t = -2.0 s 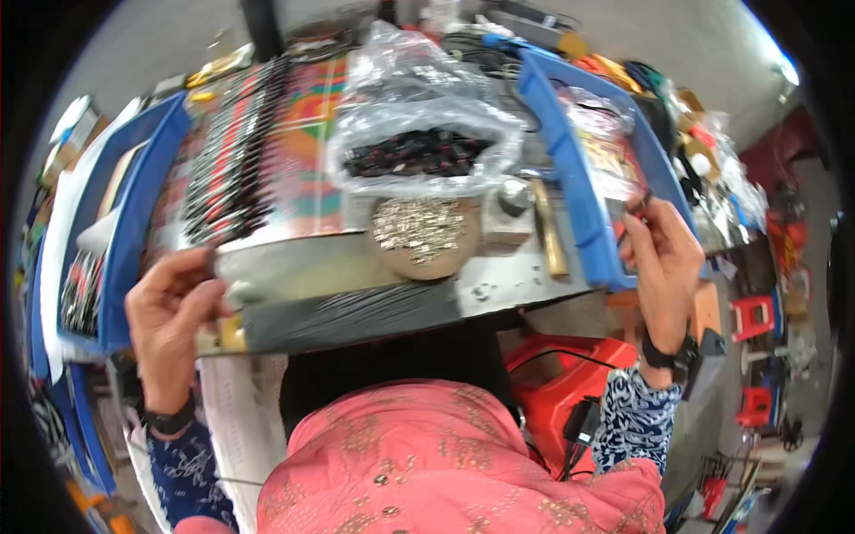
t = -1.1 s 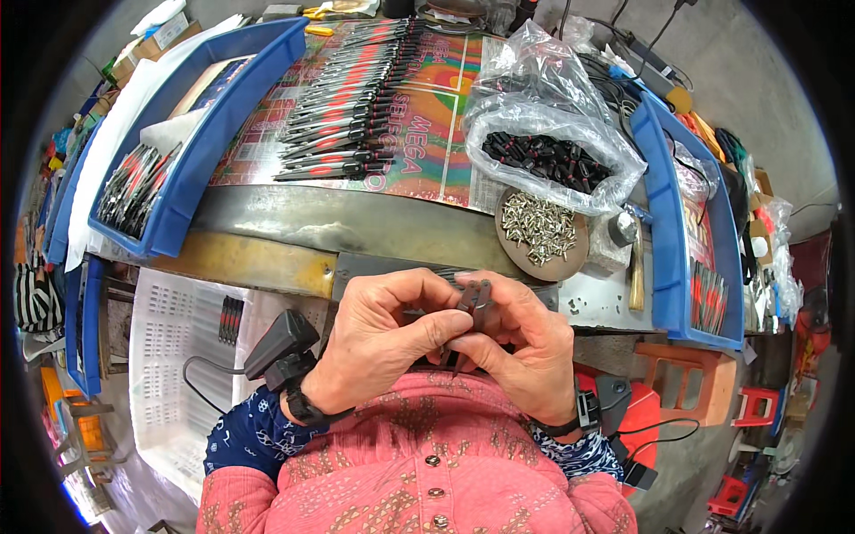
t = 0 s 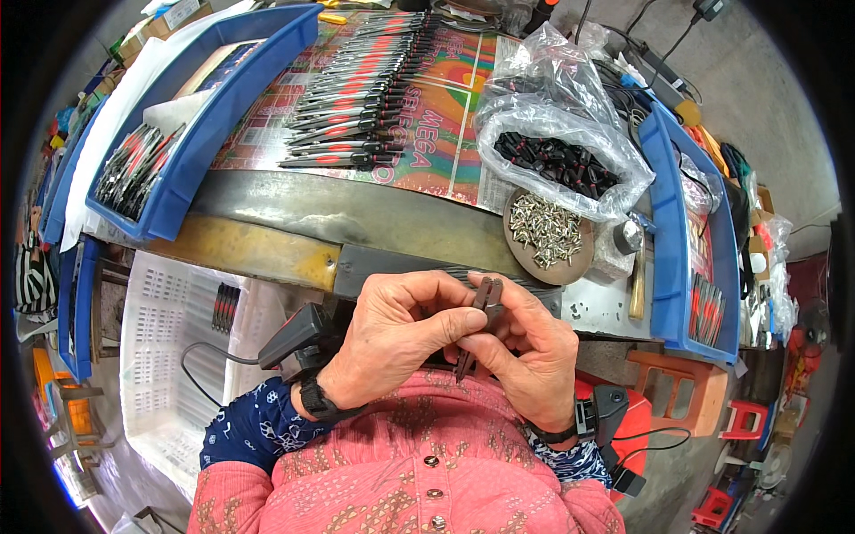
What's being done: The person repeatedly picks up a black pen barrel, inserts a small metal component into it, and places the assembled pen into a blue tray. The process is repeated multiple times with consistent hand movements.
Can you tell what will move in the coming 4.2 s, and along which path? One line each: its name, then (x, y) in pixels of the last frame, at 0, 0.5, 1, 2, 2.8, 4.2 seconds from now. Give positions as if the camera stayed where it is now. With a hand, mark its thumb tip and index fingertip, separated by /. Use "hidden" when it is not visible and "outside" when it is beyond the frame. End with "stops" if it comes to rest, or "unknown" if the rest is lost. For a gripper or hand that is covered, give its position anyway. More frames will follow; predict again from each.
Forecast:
metal compass leg with red grip: (474, 308) (474, 309) (482, 296) (472, 290) (456, 261) (458, 295)
metal compass leg with red grip: (481, 327) (480, 329) (490, 299) (481, 292) (458, 267) (458, 303)
left hand: (476, 314)/(478, 310) (475, 316)/(477, 314) (489, 269)/(487, 277) (504, 257)/(497, 265) (469, 274)/(472, 246) (459, 310)/(468, 285)
right hand: (466, 336)/(477, 270) (464, 339)/(474, 274) (473, 305)/(480, 235) (520, 229)/(506, 204) (572, 209)/(573, 200) (524, 293)/(529, 262)

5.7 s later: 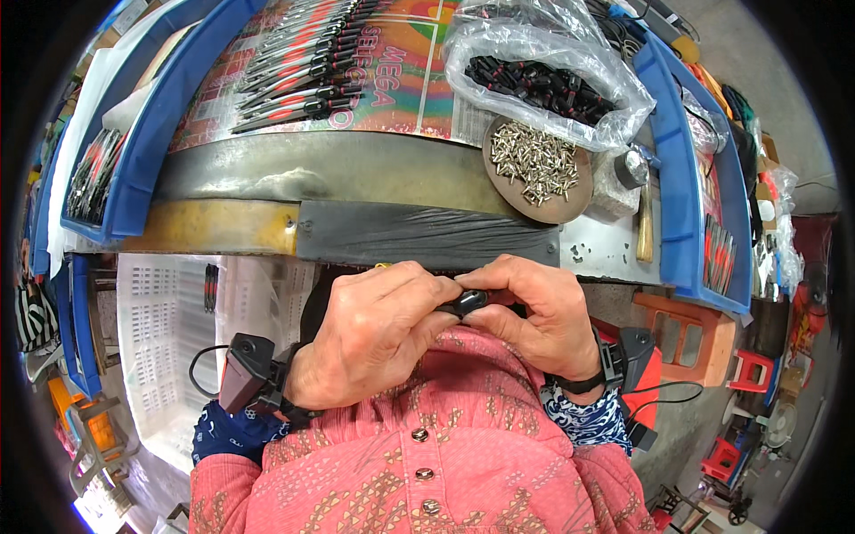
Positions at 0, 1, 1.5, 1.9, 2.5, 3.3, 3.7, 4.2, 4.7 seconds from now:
black plastic compass head: (470, 300) (450, 311) (449, 324) (451, 325) (467, 299) (455, 274) (464, 290) stops
left hand: (442, 317)/(454, 290) (432, 326)/(430, 303) (437, 336)/(436, 313) (438, 336)/(440, 316) (440, 310)/(446, 287) (431, 292)/(430, 266) (435, 307)/(441, 282) (443, 317)/(443, 293) (443, 314)/(449, 288)
right hand: (466, 320)/(466, 279) (447, 320)/(453, 294) (455, 329)/(452, 308) (456, 331)/(457, 309) (528, 278)/(538, 248) (550, 228)/(555, 209) (491, 285)/(507, 271) (472, 288)/(482, 279) (474, 289)/(484, 277)

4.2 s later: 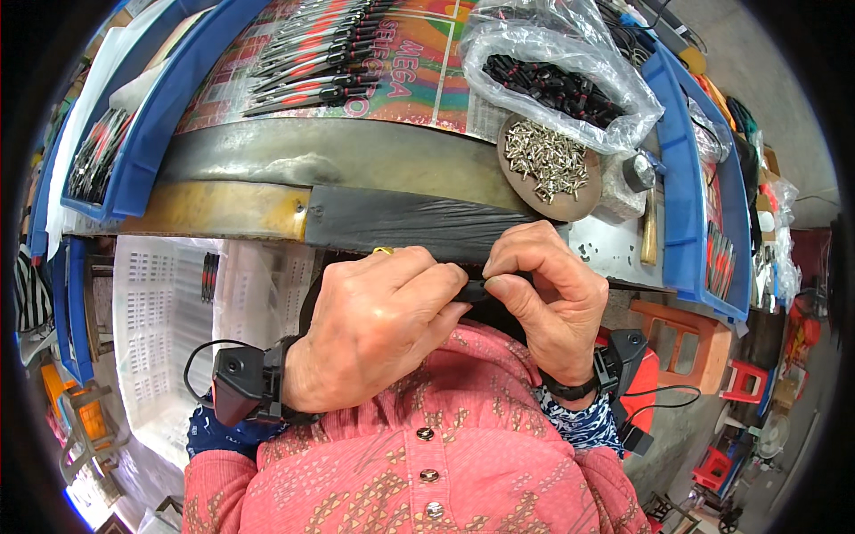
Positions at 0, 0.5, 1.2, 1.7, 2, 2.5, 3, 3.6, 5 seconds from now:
black plastic compass head: (474, 290) (478, 288) (477, 278) (477, 277) (474, 277) (492, 262) (462, 241) (460, 245) (469, 268)
small silver screw: hidden hidden hidden hidden hidden hidden hidden (544, 217) (476, 272)
left hand: (452, 309)/(455, 284) (452, 307)/(461, 279) (450, 296)/(459, 270) (439, 294)/(453, 266) (455, 293)/(463, 270) (462, 278)/(472, 253) (439, 256)/(446, 230) (438, 264)/(439, 239) (444, 284)/(439, 272)
right hand: (483, 281)/(494, 272) (485, 282)/(496, 270) (480, 279)/(488, 256) (488, 278)/(476, 258) (480, 268)/(479, 265) (514, 256)/(525, 240) (540, 225)/(548, 199) (553, 226)/(557, 215) (484, 283)/(492, 262)

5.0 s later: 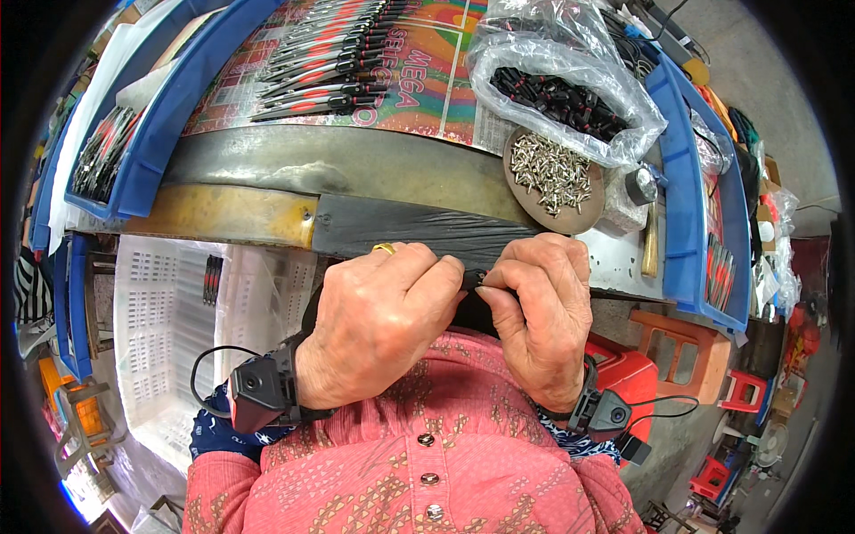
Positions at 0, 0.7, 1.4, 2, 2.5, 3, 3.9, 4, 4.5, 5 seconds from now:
black plastic compass head: (473, 279) (476, 277) (476, 282) (479, 286) (478, 286) (470, 284) (475, 276) (470, 276) (453, 232) (355, 91)
left hand: (449, 294)/(444, 283) (453, 298)/(455, 272) (453, 298)/(458, 277) (452, 295)/(460, 273) (458, 300)/(462, 279) (442, 293)/(455, 277) (446, 290)/(448, 278) (449, 287)/(450, 275) (426, 247)/(430, 220) (308, 102)/(313, 78)
right hand: (487, 294)/(496, 274) (479, 284)/(485, 253) (483, 276)/(472, 270) (493, 284)/(481, 269) (488, 282)/(478, 270) (486, 273)/(469, 270) (489, 257)/(472, 264) (484, 260)/(469, 264) (500, 263)/(498, 222) (498, 272)/(494, 251)

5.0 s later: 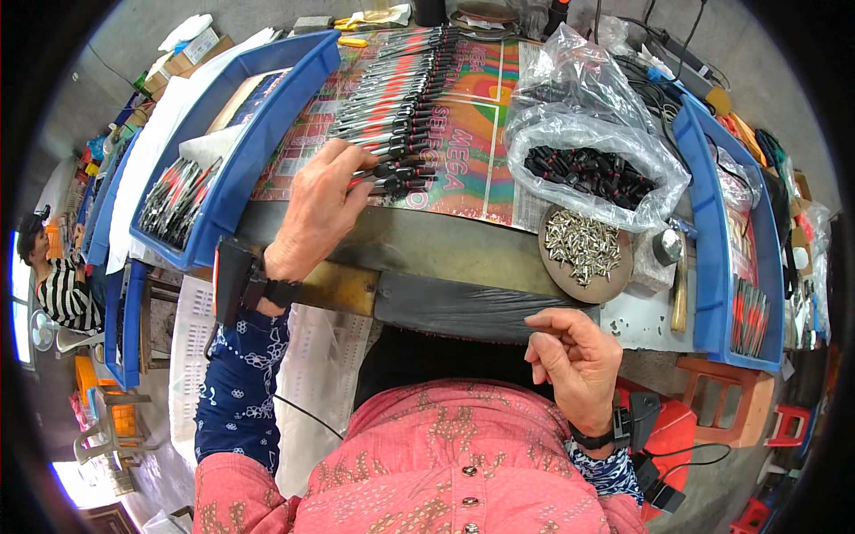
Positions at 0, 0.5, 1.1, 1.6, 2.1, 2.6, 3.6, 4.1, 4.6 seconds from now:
metal compass leg with red grip: hidden hidden hidden hidden hidden hidden hidden (287, 213) (480, 326)
metal compass leg with red grip: hidden hidden hidden hidden hidden hidden hidden (758, 312) (614, 338)
left hand: (366, 181)/(369, 159) (381, 174)/(388, 154) (235, 177)/(238, 164) (205, 174)/(209, 168) (205, 174)/(200, 176) (193, 171)/(190, 168) (176, 163)/(177, 147) (281, 187)/(284, 171) (486, 334)/(486, 311)
right hand: (533, 337)/(530, 319) (532, 342)/(530, 326) (550, 335)/(546, 327) (544, 341)/(540, 334) (554, 352)/(551, 341) (723, 313)/(722, 309) (741, 293)/(744, 280) (759, 292)/(765, 294) (606, 333)/(610, 308)

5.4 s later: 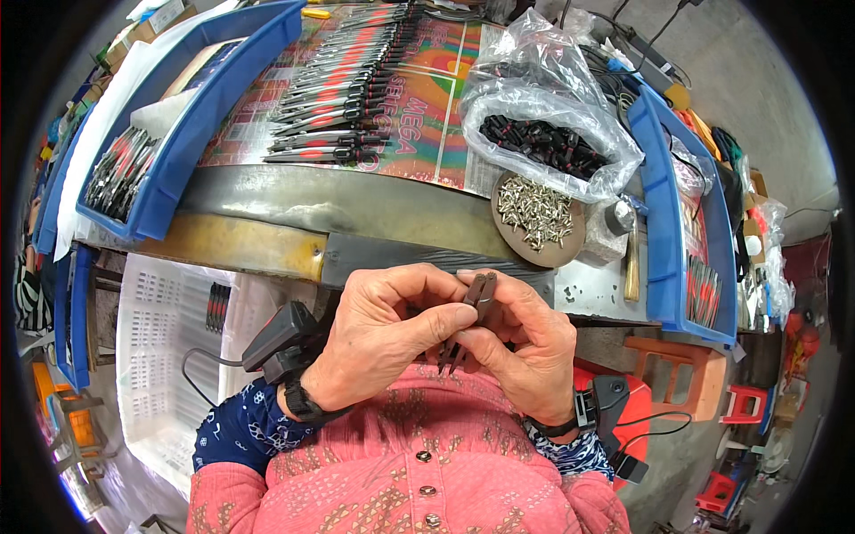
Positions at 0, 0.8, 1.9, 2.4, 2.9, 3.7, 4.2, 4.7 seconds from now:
metal compass leg with red grip: (464, 310) (468, 308) (465, 220) (473, 171) (453, 298) (458, 248) (435, 241) (442, 250)
metal compass leg with red grip: (474, 320) (477, 322) (478, 225) (485, 179) (461, 302) (461, 254) (436, 248) (443, 257)
left hand: (466, 313)/(465, 307) (469, 307)/(473, 305) (479, 192)/(483, 195) (491, 140)/(487, 140) (485, 270)/(484, 274) (461, 264)/(467, 235) (430, 260)/(434, 233) (437, 267)/(441, 242)
right hand: (459, 331)/(465, 270) (462, 334)/(470, 269) (462, 222)/(461, 161) (468, 166)/(463, 136) (497, 257)/(489, 238) (527, 211)/(530, 203) (552, 146)/(542, 136) (561, 147)/(558, 136)

